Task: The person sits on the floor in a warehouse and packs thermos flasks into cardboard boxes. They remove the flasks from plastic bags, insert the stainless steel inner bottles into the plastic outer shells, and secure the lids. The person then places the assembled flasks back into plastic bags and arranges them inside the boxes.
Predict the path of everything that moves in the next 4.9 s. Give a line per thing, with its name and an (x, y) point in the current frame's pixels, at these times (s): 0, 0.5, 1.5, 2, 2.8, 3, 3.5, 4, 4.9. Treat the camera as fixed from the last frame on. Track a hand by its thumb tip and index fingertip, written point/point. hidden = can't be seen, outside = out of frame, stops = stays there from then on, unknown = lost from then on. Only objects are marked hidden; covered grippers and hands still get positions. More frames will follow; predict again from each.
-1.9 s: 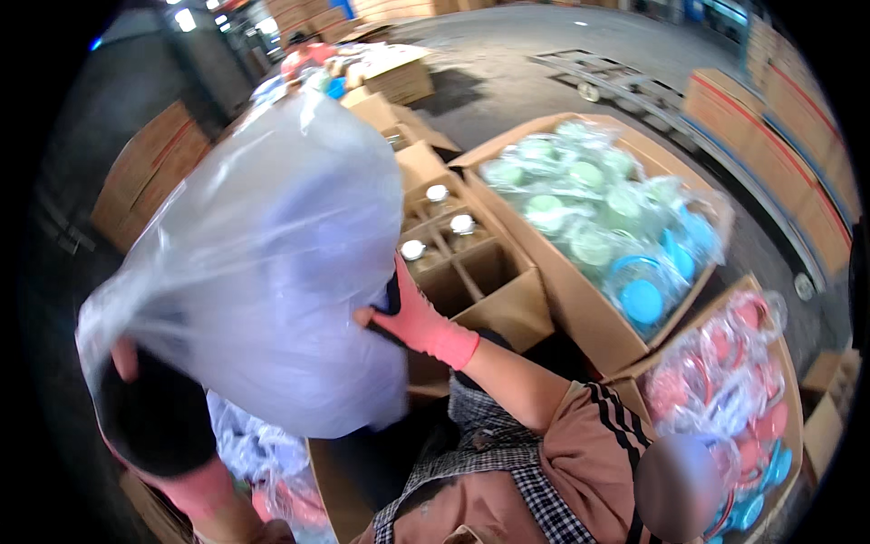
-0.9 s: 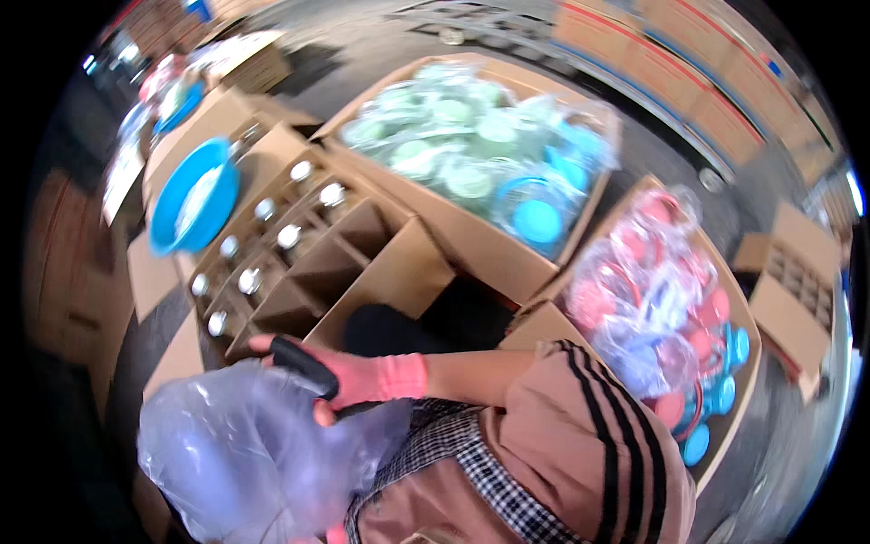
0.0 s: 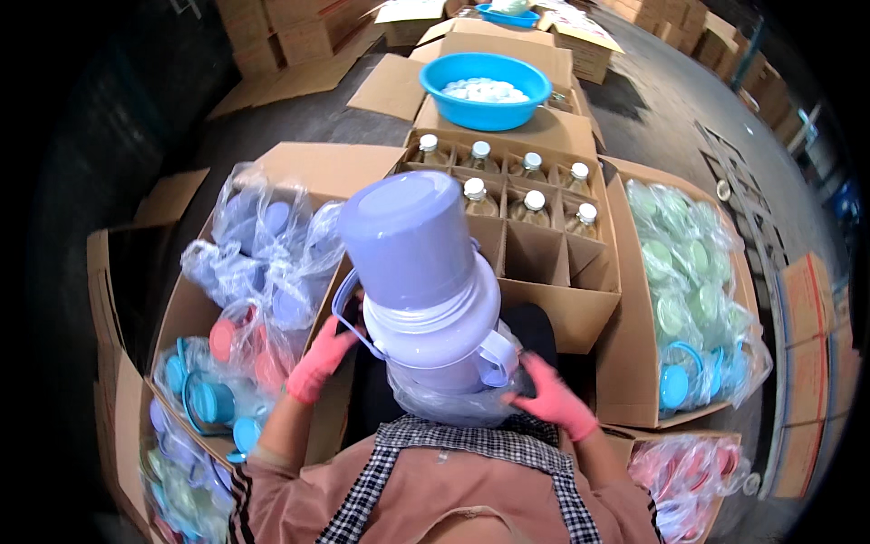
lavender thermos shell with handles: (432, 310) (474, 318) (519, 323) (509, 306) (508, 309) (513, 298) (520, 291) (612, 169) (475, 308)
clear plastic bag: (455, 394) (463, 396) (457, 386) (457, 386) (457, 386) (457, 386) (461, 383) (412, 312) (200, 256)
left hand: (364, 327)/(363, 301) (417, 308)/(445, 294) (468, 378)/(455, 291) (466, 361)/(449, 285) (470, 366)/(448, 291) (467, 366)/(447, 292) (442, 365)/(433, 323) (377, 322)/(390, 297) (52, 251)/(47, 217)
right hand: (508, 395)/(523, 336) (487, 327)/(455, 218) (551, 398)/(546, 315) (558, 345)/(528, 353) (559, 383)/(540, 370) (551, 366)/(540, 357) (559, 352)/(552, 343) (653, 271)/(658, 280) (457, 394)/(465, 389)

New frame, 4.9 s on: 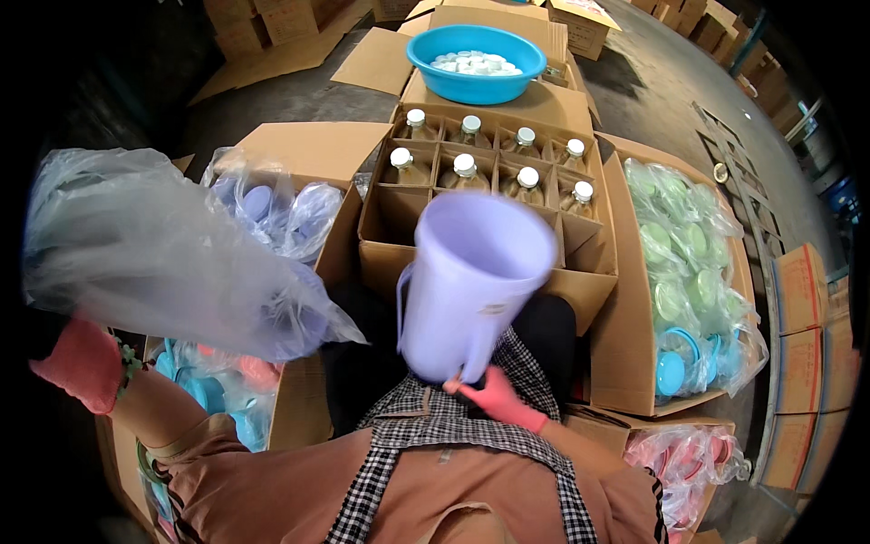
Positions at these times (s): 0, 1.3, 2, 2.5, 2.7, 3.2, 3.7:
clear plastic bag: (170, 258) (531, 344) (492, 417) (615, 460) (353, 430) (243, 332) (368, 368)
round lavender base cap with black center: (288, 316) (435, 360) (507, 414) (588, 436) (514, 429) (398, 386) (392, 409)
right hand: (449, 385)/(456, 378) (593, 351)/(595, 337) (580, 306)/(547, 288) (531, 296)/(547, 265) (452, 291)/(432, 274) (429, 352)/(395, 373) (439, 421)/(409, 385)

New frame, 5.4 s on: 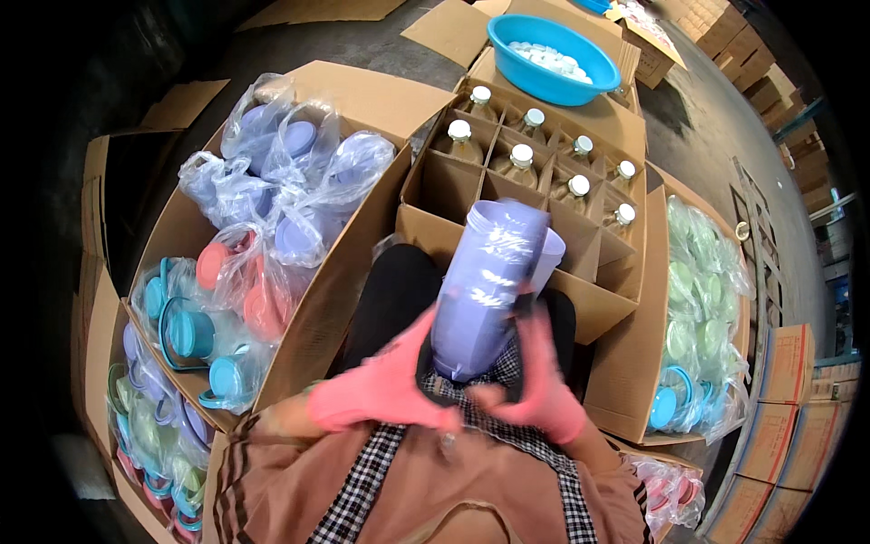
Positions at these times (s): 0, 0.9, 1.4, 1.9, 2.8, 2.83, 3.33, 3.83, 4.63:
lavender thermos shell with handles: (523, 279) (523, 279) (523, 279) (523, 279) (523, 279) (523, 279) (523, 279) (501, 298) (500, 294)
round lavender base cap with black center: (487, 288) (531, 172) (489, 155) (466, 150) (388, 139) (395, 139) (405, 175) (421, 221) (524, 229)
shiny silver inner bottle: (572, 196) (572, 196) (571, 200) (582, 189) (513, 121) (516, 130) (516, 195) (507, 261) hidden
left hand: (465, 424)/(460, 296) (494, 240)/(499, 174) (477, 175)/(475, 168) (446, 181)/(455, 172) (429, 121)/(448, 123) (438, 125)/(457, 128) (438, 172)/(455, 177) (452, 193)/(480, 193) (487, 218)/(493, 200)
right hand: (471, 396)/(514, 296) (594, 183)/(534, 217) (562, 192)/(583, 180) (587, 182)/(602, 169) (577, 191)/(565, 183) (578, 191)/(566, 187) (537, 219)/(546, 189) (523, 264)/(523, 241) (579, 220)/(558, 208)

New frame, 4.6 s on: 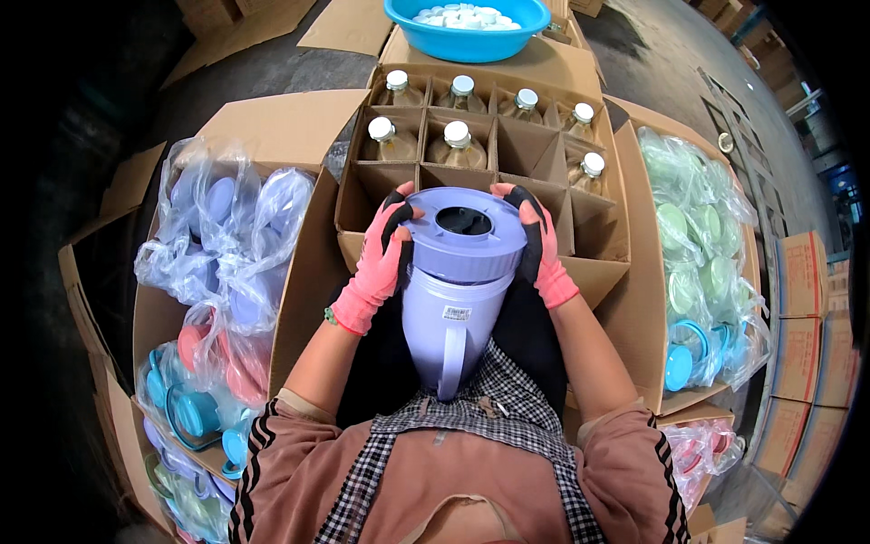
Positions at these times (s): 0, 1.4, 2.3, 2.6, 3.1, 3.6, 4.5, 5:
lavender thermos shell with handles: (454, 313) (465, 357) (453, 324) (451, 328) (451, 338) (451, 348) (447, 332) (442, 343)
round lavender base cap with black center: (462, 231) (472, 227) (455, 242) (451, 249) (457, 257) (457, 264) (457, 262) (462, 279)
left hand: (411, 237)/(417, 210) (465, 313)/(411, 246) (412, 260)/(411, 207) (418, 315)/(416, 225) (421, 321)/(421, 263) (435, 329)/(440, 277) (419, 211)/(420, 227) (420, 241)/(418, 265)
right hand: (525, 201)/(500, 191) (511, 233)/(468, 204) (503, 223)/(485, 202) (503, 233)/(490, 213) (495, 318)/(502, 263) (488, 323)/(497, 278) (474, 209)/(477, 230) (449, 217)/(474, 245)

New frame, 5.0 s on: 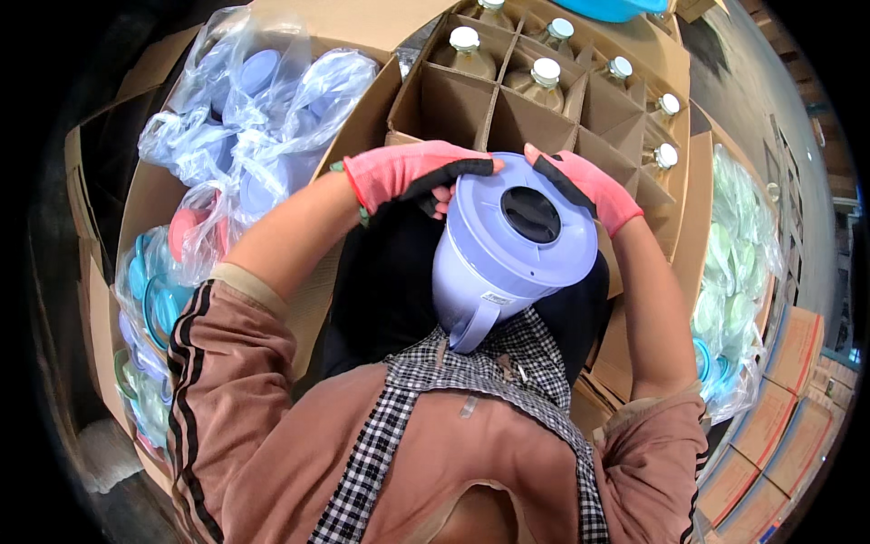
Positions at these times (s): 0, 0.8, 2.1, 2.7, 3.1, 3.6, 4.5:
lavender thermos shell with handles: (483, 286) (483, 290) (481, 298) (485, 293) (504, 280) (527, 293) (510, 263)
round lavender base cap with black center: (523, 222) (528, 225) (518, 229) (522, 222) (548, 170) (568, 186) (552, 171)
left hand: (497, 166)/(481, 192) (474, 167)/(450, 210) (492, 162)/(485, 188) (457, 171)/(475, 159) (465, 133)/(488, 97) (494, 253)/(528, 149) (488, 123)/(488, 98)
right hand: (528, 153)/(539, 190) (594, 197)/(571, 223) (520, 145)/(528, 188) (548, 314)/(526, 323) (485, 326)/(475, 337) (577, 278)/(634, 197) (667, 198)/(630, 176)

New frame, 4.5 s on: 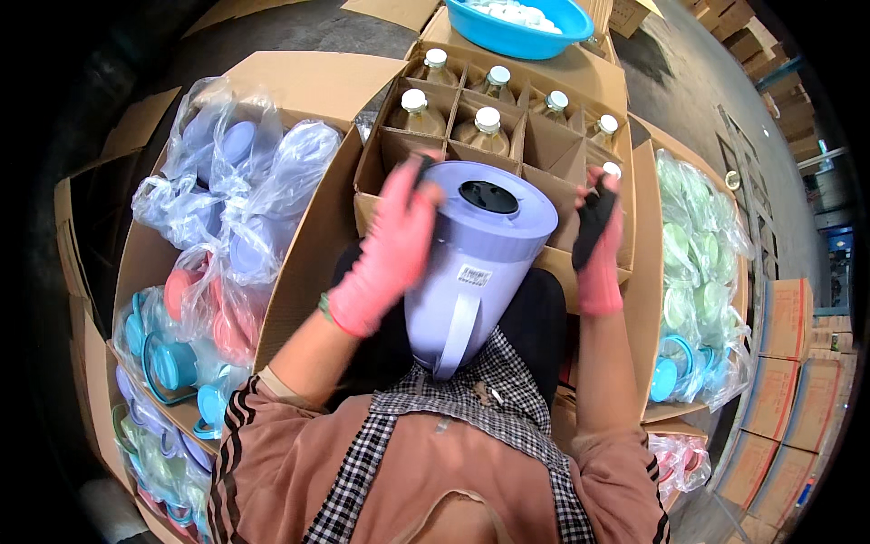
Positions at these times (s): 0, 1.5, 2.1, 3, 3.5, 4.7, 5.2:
lavender thermos shell with handles: (462, 292) (443, 339) (446, 326) (469, 347) (493, 382) (433, 337) (436, 325)
clear plastic bag: hidden (316, 292) (304, 289) (271, 281) (626, 299) (362, 291) (375, 311)
round lavender base cap with black center: (487, 208) (502, 296) (501, 286) (501, 286) (522, 331) (454, 265) (462, 248)
left hand: (426, 177)/(426, 155) (442, 263)/(456, 239) (374, 254)/(388, 258) (238, 324)/(257, 300) (355, 397)/(352, 302) (411, 374)/(417, 359) (449, 373)/(450, 353)
right hand: (586, 206)/(552, 196) (526, 300)/(528, 292) (535, 296)/(522, 289) (530, 317)/(527, 296) (673, 237)/(662, 179) (501, 253)/(485, 233) (507, 239)/(478, 240)

